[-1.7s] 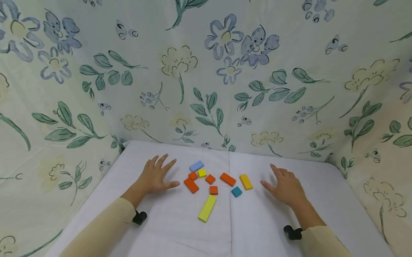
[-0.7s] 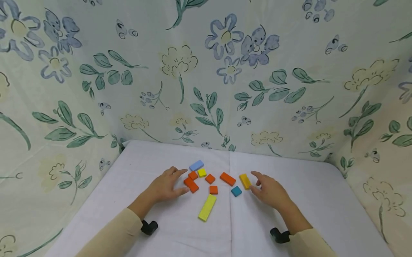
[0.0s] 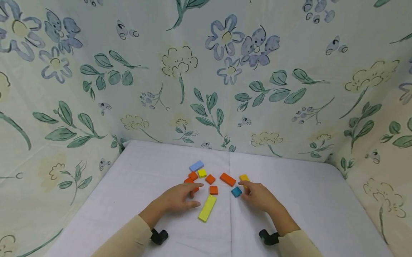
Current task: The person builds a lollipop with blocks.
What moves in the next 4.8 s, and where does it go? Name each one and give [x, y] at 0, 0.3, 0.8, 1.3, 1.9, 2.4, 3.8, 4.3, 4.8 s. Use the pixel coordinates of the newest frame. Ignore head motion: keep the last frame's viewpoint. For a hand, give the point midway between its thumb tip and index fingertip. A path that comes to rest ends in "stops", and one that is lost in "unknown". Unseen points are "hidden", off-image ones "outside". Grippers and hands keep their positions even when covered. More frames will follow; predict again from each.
long yellow block: [207, 208] [207, 208] [208, 209] [211, 210] [219, 213] [223, 212] stops
teal square block: [236, 192] [235, 192] [232, 192] [232, 192] [233, 191] [233, 190] [230, 190] [225, 191] [224, 192]
left hand: [205, 196] [209, 204] [212, 207] [216, 208] [223, 211] [227, 210] stops
right hand: [244, 192] [240, 193] [238, 194] [237, 193] [237, 192] [236, 192] [234, 193] [229, 192] [228, 192]

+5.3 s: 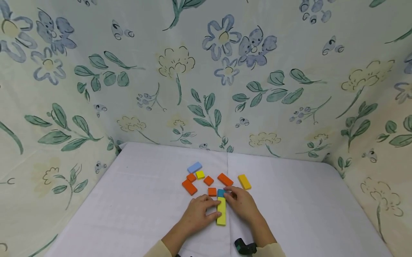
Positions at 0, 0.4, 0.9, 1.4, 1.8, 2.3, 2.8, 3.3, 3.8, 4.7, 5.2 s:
right hand: [227, 193] [226, 193] [226, 194] [226, 193] [227, 193] [228, 192] [234, 189] [234, 185] [235, 185] [232, 187] [230, 187]

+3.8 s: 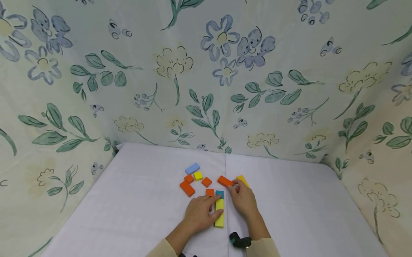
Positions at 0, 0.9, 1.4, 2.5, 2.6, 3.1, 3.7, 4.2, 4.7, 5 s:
left hand: [226, 204] [225, 204] [225, 204] [226, 204] [226, 204] [225, 204] [226, 203] [216, 195] [212, 195] [210, 199]

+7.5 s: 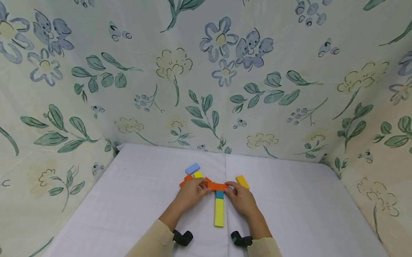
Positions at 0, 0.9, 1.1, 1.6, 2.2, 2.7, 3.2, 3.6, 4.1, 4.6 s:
orange square block: [212, 186] [217, 180] [216, 180] [217, 180] [219, 180] [222, 180] [222, 180] [222, 181] [220, 179] [223, 180]
left hand: [213, 187] [218, 179] [218, 179] [219, 179] [221, 179] [223, 180] [225, 180] [225, 180] [223, 179] [226, 180]

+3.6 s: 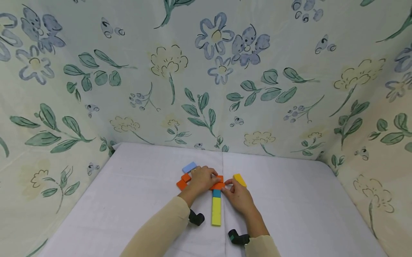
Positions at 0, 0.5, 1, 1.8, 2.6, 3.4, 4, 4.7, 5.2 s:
orange square block: [204, 180] [204, 180] [204, 180] [204, 180] [204, 180] [204, 179] [211, 176] [214, 179] [214, 178]
left hand: [222, 179] [220, 177] [224, 179] [223, 179] [209, 175] [205, 181] [212, 177] stops

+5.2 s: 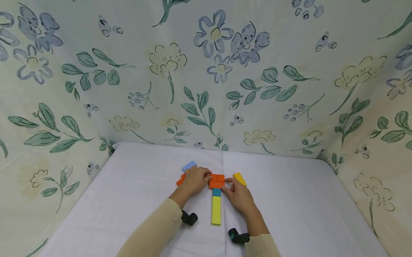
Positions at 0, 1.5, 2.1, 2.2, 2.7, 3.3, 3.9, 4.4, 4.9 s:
orange rectangular block: [180, 182] [180, 182] [182, 187] [183, 187] [192, 193] [200, 187] [205, 176] stops
left hand: [215, 177] [199, 173] [187, 188] [187, 188] [195, 193] [203, 186] [207, 177] stops

